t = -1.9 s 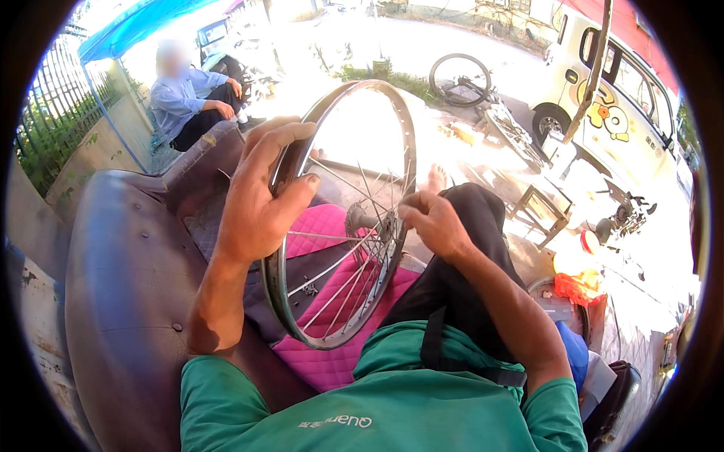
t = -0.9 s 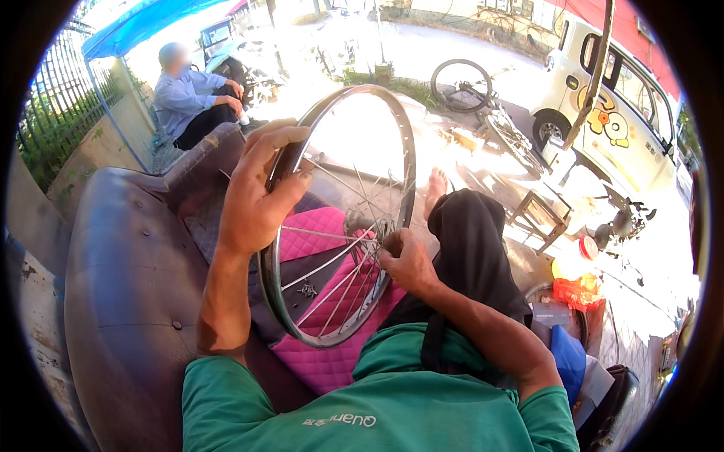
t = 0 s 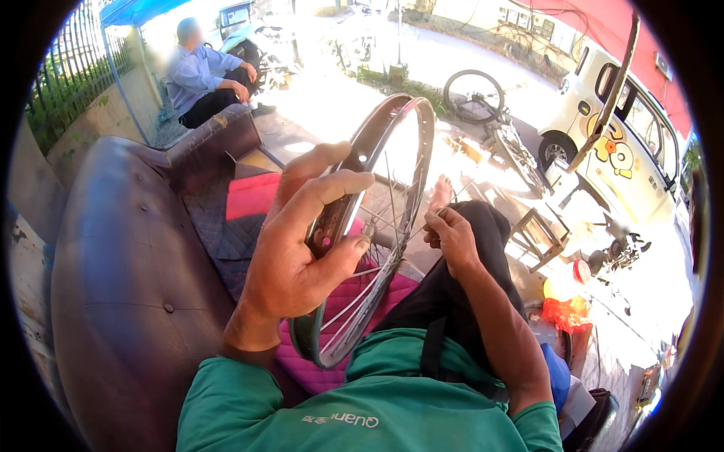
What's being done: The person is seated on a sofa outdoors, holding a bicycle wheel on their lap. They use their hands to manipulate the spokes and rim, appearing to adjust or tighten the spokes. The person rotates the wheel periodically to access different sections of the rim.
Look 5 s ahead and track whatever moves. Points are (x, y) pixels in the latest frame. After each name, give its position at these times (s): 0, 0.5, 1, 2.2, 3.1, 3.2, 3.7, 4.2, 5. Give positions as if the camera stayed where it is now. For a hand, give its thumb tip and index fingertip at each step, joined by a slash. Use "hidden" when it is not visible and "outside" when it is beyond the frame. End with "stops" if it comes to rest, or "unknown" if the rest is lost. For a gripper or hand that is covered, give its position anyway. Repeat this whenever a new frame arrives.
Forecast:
metal spoked bicycle wheel: (362, 232) (391, 236) (381, 237) (398, 241) (373, 150) (386, 190) (400, 267) (385, 261) (371, 261)
thin metal spoke: (437, 218) (440, 219) (431, 203) (461, 196) hidden hidden hidden hidden hidden
left hand: (355, 242)/(363, 184) (366, 281)/(369, 218) (381, 288)/(388, 234) (386, 298)/(402, 252) (563, 324)/(641, 248) (618, 306)/(679, 230) (629, 261)/(665, 192) (583, 237)/(625, 175) (497, 263)/(516, 244)
right hand: (430, 214)/(429, 224) (423, 230)/(420, 240) (413, 220)/(416, 227) (427, 232)/(426, 231) (405, 238)/(398, 233) (432, 226)/(424, 220) (443, 237)/(438, 232) (415, 235)/(412, 228) (407, 243)/(404, 234)

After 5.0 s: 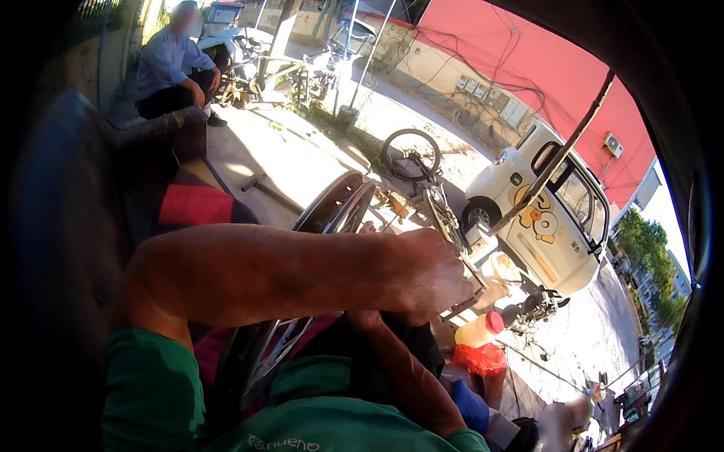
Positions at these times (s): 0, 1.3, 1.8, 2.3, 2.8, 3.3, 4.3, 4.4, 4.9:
metal spoked bicycle wheel: (300, 292) (292, 289) (292, 291) (288, 287) (277, 290) (280, 299) (289, 296) stops
left hand: (428, 297)/(444, 284) (426, 301)/(470, 269) (418, 297)/(446, 273) (398, 308)/(426, 282) (416, 288)/(460, 220) (418, 273)/(451, 235) (412, 290)/(444, 263) stops
right hand: (336, 279)/(333, 270) (340, 281)/(338, 281) (337, 284)/(334, 285) (333, 285)/(330, 291) (326, 285)/(322, 292) (334, 286)/(328, 287) stops

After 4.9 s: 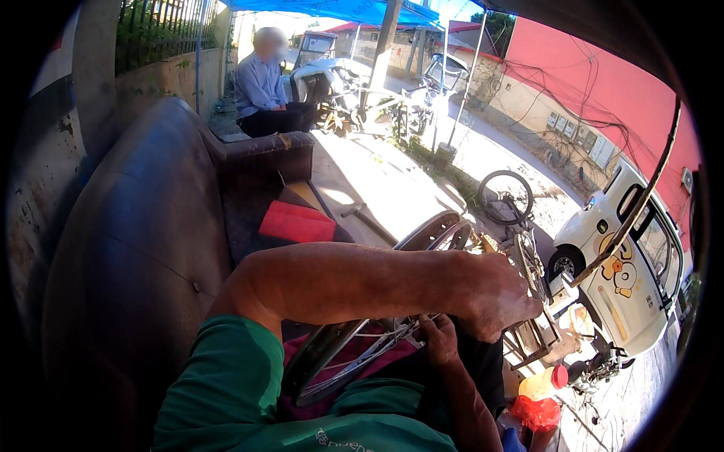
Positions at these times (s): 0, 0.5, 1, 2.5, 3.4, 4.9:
metal spoked bicycle wheel: (379, 319) (379, 318) (379, 319) (378, 319) (374, 306) (408, 308)
left hand: (494, 325)/(525, 304) (494, 328)/(526, 306) (493, 331)/(528, 305) (485, 334)/(511, 314) (482, 338)/(510, 314) (480, 326)/(499, 309)
right hand: (423, 319)/(417, 320) (423, 318)/(417, 319) (423, 319)/(415, 320) (423, 319)/(417, 320) (420, 311)/(422, 296) (434, 290)/(436, 270)

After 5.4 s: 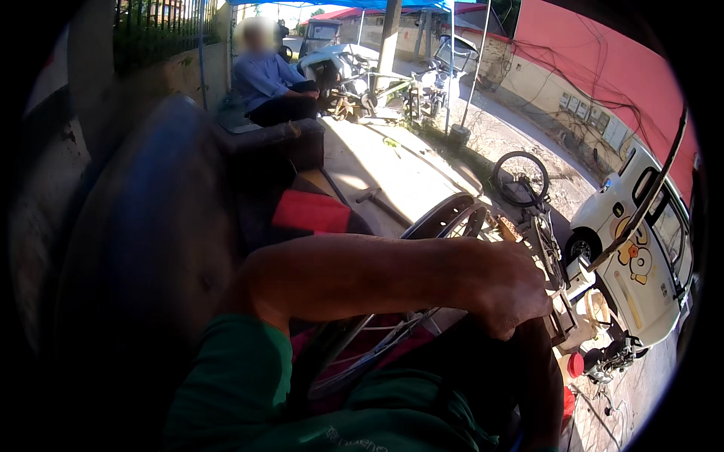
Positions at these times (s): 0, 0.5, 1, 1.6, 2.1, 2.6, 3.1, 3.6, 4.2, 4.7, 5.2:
metal spoked bicycle wheel: (387, 314) (385, 311) (384, 307) (388, 290) (380, 289) (379, 290) (391, 308) (414, 286) (455, 286) (459, 297) (439, 294)
left hand: (507, 327)/(528, 307) (506, 318)/(520, 300) (502, 308)/(517, 290) (497, 296)/(505, 283) (514, 270)/(518, 251) (510, 282)/(520, 264) (519, 248)/(531, 202) (460, 229)/(473, 193) (448, 304)/(461, 239) (445, 331)/(469, 272) (454, 271)/(467, 236)
right hand: (468, 284)/(468, 258) (467, 282)/(466, 254) (470, 283)/(468, 251) (461, 295)/(461, 259) (453, 273)/(456, 254) (460, 272)/(452, 250) (466, 265)/(456, 277) (484, 245)/(470, 266) (467, 276)/(448, 271) (468, 290)/(449, 289) (468, 264)/(449, 268)

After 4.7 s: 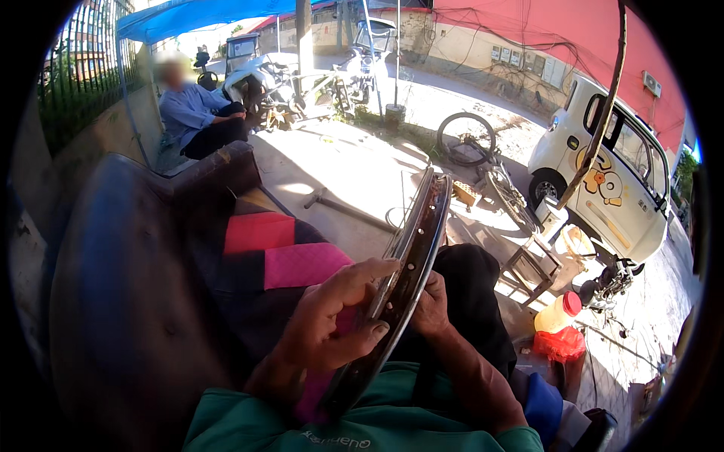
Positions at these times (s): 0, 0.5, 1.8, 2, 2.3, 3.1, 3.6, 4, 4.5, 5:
metal spoked bicycle wheel: (394, 288) (368, 293) (357, 279) (357, 276) (362, 275) (359, 273) (360, 283) (379, 291) (376, 289) (371, 285)
left hand: (378, 331)/(387, 263) (359, 271)/(371, 227) (361, 203)/(370, 180) (361, 199)/(370, 180) (366, 203)/(374, 183) (364, 208)/(371, 189) (348, 200)/(359, 185) (313, 294)/(310, 289) (305, 315)/(305, 308) (317, 241)/(317, 241)
right hand: (408, 276)/(388, 280) (398, 250)/(380, 259) (385, 229)/(376, 234) (381, 239)/(373, 242) (386, 242)/(381, 244) (383, 243)/(374, 249) (400, 215)/(389, 215) (418, 217)/(412, 215) (413, 222)/(397, 217) (412, 209)/(395, 207)

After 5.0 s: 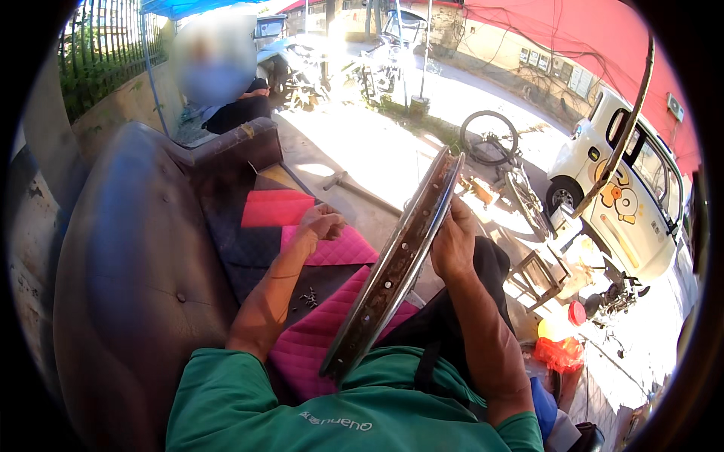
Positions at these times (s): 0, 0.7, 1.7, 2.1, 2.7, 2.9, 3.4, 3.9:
metal spoked bicycle wheel: (393, 266) (387, 261) (400, 253) (398, 256) (401, 270) (407, 272) (409, 277) (413, 283)
small spoke nipple: (337, 227) (415, 215) (414, 207) (410, 191) (429, 219) (430, 224) (432, 236) (434, 249)
left hand: (339, 220)/(339, 219) (406, 219)/(413, 204) (406, 213)/(410, 196) (404, 198)/(411, 183) (421, 223)/(426, 211) (427, 229)/(426, 219) (420, 241)/(428, 230) (417, 274)/(431, 261)
right hand: (440, 195)/(424, 191) (420, 212)/(408, 215) (437, 197)/(425, 185) (433, 195)/(420, 186) (423, 235)/(411, 225) (425, 238)/(413, 228) (424, 238)/(411, 231) (440, 252)/(428, 246)

